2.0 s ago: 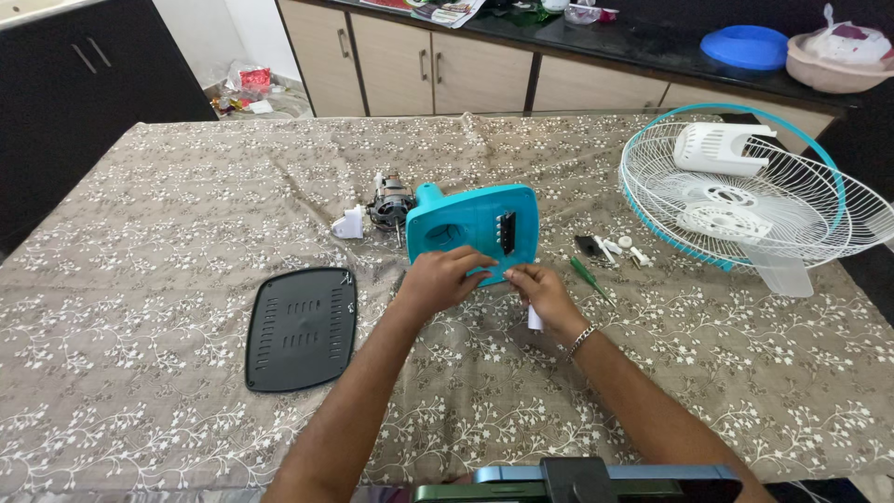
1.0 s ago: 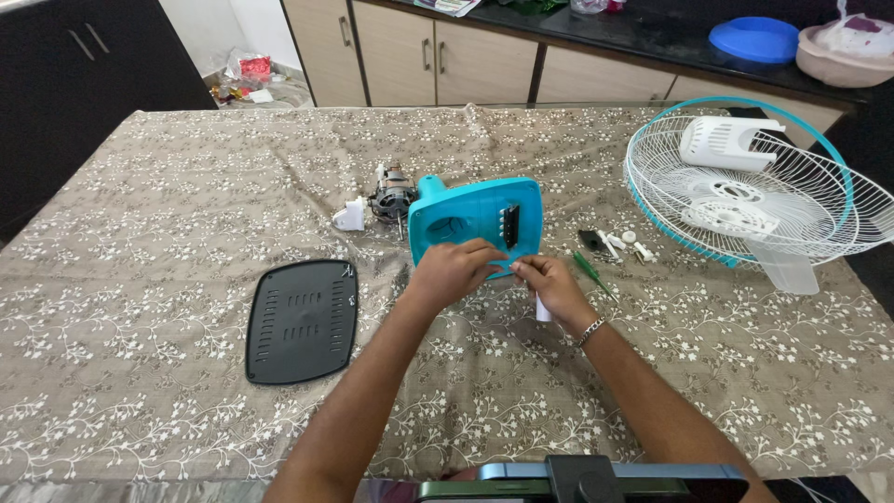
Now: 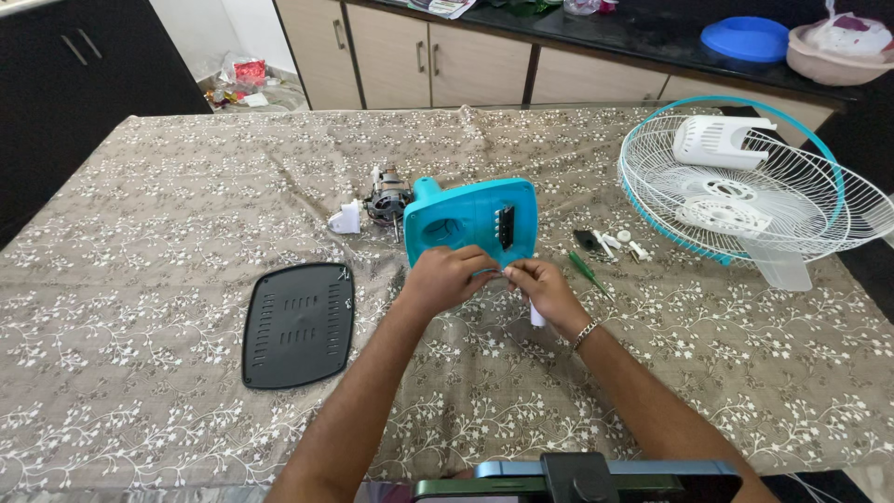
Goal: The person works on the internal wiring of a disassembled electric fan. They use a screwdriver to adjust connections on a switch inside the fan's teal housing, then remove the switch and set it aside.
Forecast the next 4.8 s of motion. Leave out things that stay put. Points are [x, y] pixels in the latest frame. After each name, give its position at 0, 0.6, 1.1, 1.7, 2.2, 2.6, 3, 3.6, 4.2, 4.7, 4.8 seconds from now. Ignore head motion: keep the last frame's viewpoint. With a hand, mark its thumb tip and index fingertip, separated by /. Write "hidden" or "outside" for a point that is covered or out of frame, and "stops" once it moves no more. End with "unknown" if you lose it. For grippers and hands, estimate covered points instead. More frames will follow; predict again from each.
white capacitor with wire leads: [536, 314] [538, 314] [540, 313] [538, 315] [537, 317] [535, 315] [534, 317] [515, 296] [507, 301] [494, 308] [489, 312]
left hand: [492, 278]/[493, 270] [491, 290]/[488, 276] [485, 274]/[489, 272] [487, 280]/[490, 275] [490, 276]/[489, 273] [486, 274]/[488, 273] [488, 265]/[483, 275] [511, 286]/[506, 267] [501, 284]/[494, 265] [504, 297]/[490, 268] [501, 301]/[485, 279]
right hand: [511, 271]/[505, 277] [505, 278]/[504, 278] [507, 270]/[501, 277] [507, 280]/[507, 275] [505, 278]/[501, 277] [505, 276]/[500, 275] [506, 278]/[499, 279] [524, 258]/[514, 246] [514, 269]/[519, 256] [520, 269]/[530, 252] [532, 265]/[537, 256]

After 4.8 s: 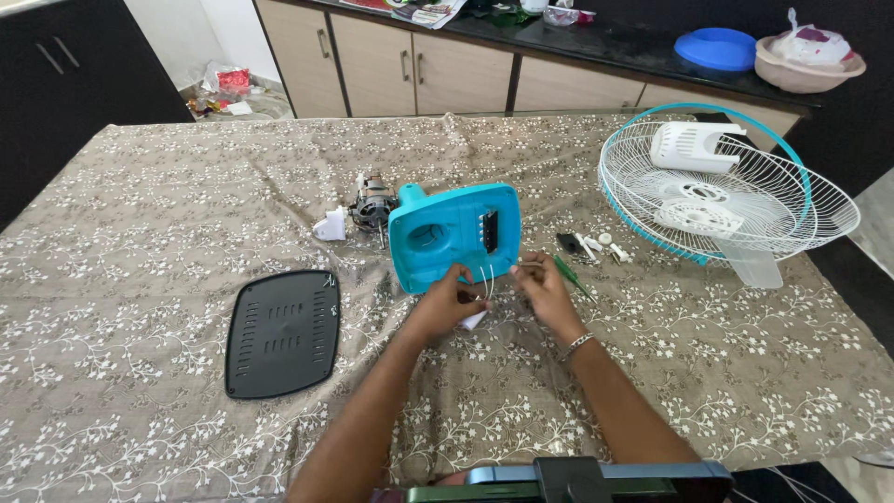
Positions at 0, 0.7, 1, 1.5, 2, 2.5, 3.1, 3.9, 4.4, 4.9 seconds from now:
green screwdriver: [573, 278] [575, 264] [578, 263] [540, 290] [519, 288] [502, 296] stops
left hand: [485, 307]/[469, 286] [497, 302]/[475, 281] [488, 294]/[473, 281] [486, 286]/[476, 269] [490, 274]/[492, 264] stops
right hand: [514, 270]/[520, 261] [575, 277]/[577, 271] [556, 262]/[563, 265] [539, 275]/[527, 272] [517, 280]/[506, 287] [505, 280]/[492, 292] stops

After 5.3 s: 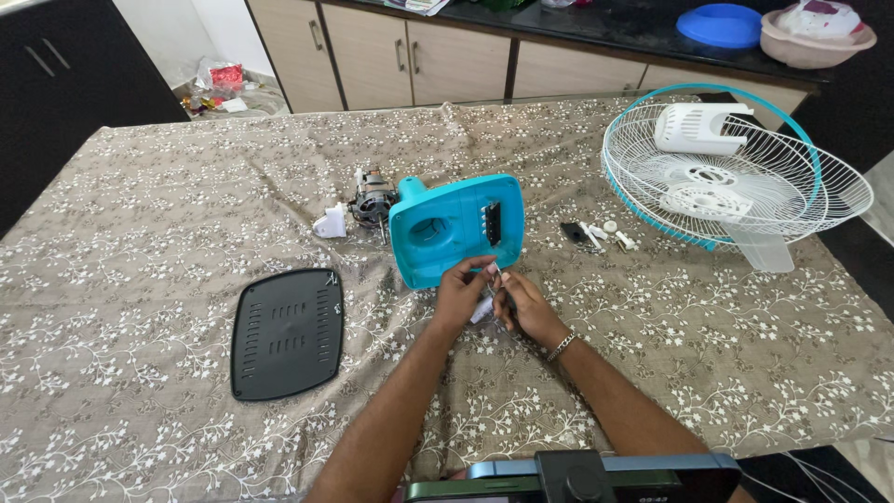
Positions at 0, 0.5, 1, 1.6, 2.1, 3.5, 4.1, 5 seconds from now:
green screwdriver: [506, 293] [506, 293] [534, 288] [529, 281] [529, 282] [517, 286] [506, 291] [504, 296]
left hand: [493, 270]/[495, 261] [493, 270]/[495, 261] [478, 262]/[472, 255] [478, 263]/[475, 259] [503, 281]/[501, 264] [478, 271]/[480, 263] [483, 275]/[487, 263] [485, 274]/[488, 263]
right hand: [508, 276]/[497, 289] [508, 276]/[499, 290] [545, 255]/[530, 268] [500, 276]/[519, 278] [506, 279]/[524, 286] [518, 267]/[496, 268] [504, 276]/[488, 279] [503, 279]/[491, 291]

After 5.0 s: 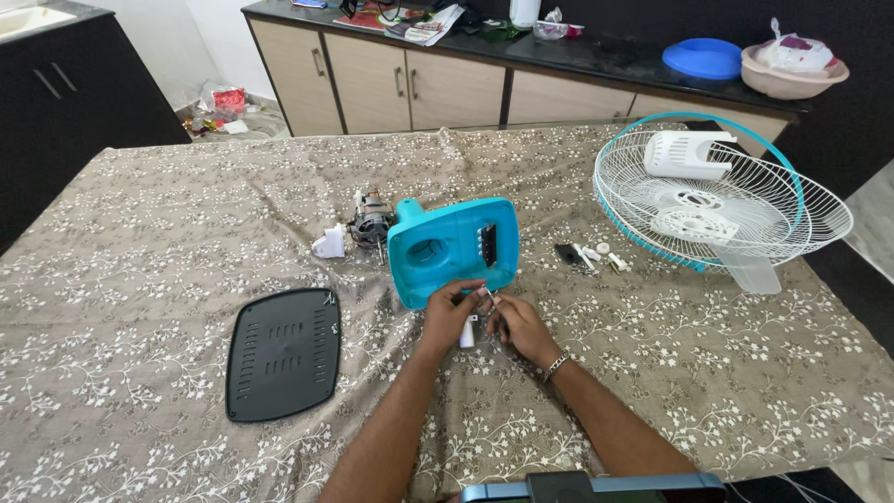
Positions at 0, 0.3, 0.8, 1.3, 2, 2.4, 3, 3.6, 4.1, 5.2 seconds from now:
green screwdriver: [500, 316] [501, 314] [507, 308] [500, 316] [500, 316] [500, 316] [500, 314] [513, 302] [515, 305] [507, 318]
left hand: [481, 294]/[483, 283] [482, 296]/[484, 284] [483, 293]/[483, 281] [481, 296]/[484, 284] [480, 293]/[482, 282] [483, 296]/[486, 286] [483, 295]/[487, 285] [482, 290]/[477, 280] [500, 285]/[494, 276] [480, 295]/[483, 291]
right hand: [499, 299]/[486, 311] [499, 300]/[486, 310] [507, 292]/[494, 302] [496, 302]/[487, 312] [497, 301]/[488, 313] [500, 299]/[490, 311] [500, 299]/[488, 312] [488, 302]/[504, 303] [492, 306]/[495, 292] [506, 300]/[495, 309]

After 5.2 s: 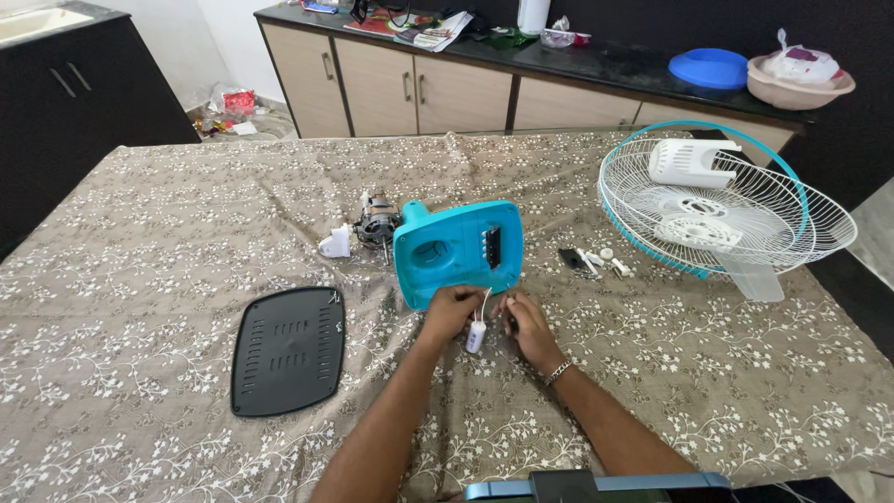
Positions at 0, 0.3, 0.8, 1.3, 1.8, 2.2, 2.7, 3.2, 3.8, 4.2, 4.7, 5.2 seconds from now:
white capacitor with wire leads: [475, 337] [483, 332] [481, 334] [480, 334] [479, 339] [478, 337] [477, 338] [478, 337] [488, 321] [471, 328] [481, 329] [480, 330]
green screwdriver: [510, 319] [506, 317] [502, 312] [501, 312] [508, 307] [502, 314] [508, 309] [502, 316] [521, 299] [513, 307] [521, 304] [512, 308]
left hand: [483, 295]/[487, 291] [484, 287]/[486, 282] [481, 292]/[486, 283] [484, 294]/[488, 284] [489, 300]/[494, 292] [486, 296]/[491, 285] [487, 298]/[491, 288] [485, 297]/[490, 285] [468, 282]/[466, 272] [469, 283]/[468, 273] [484, 295]/[485, 284] [491, 297]/[490, 291]
right hand: [510, 300]/[498, 309] [505, 299]/[490, 294] [502, 301]/[486, 306] [502, 301]/[487, 308] [510, 295]/[494, 302] [504, 302]/[491, 313] [508, 295]/[493, 306] [502, 303]/[490, 313] [497, 299]/[511, 305] [488, 311]/[491, 301] [497, 301]/[504, 302] [495, 307]/[498, 303]

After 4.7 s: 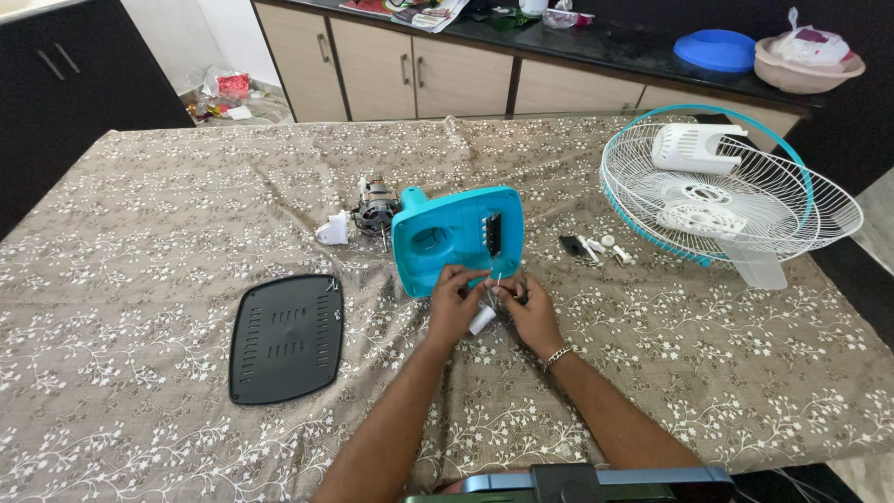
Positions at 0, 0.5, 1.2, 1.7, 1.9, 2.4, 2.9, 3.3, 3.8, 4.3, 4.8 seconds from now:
green screwdriver: [522, 295] [513, 298] [504, 307] [503, 308] [503, 307] [506, 303] [506, 309] [511, 300] [521, 296] [549, 286] [537, 289]
left hand: [485, 286]/[486, 275] [492, 288]/[491, 282] [486, 284]/[489, 275] [488, 287]/[492, 278] [488, 288]/[492, 278] [490, 286]/[494, 277] [477, 278]/[475, 272] [479, 279]/[484, 276] [477, 279]/[485, 270] [507, 301]/[502, 287] [493, 291]/[491, 270]
right hand: [498, 291]/[505, 293] [496, 297]/[499, 293] [504, 292]/[496, 305] [501, 292]/[491, 307] [502, 292]/[490, 307] [504, 291]/[494, 305] [507, 287]/[498, 304] [486, 303]/[496, 297] [502, 293]/[517, 295] [535, 281]/[540, 281] [514, 284]/[527, 284]

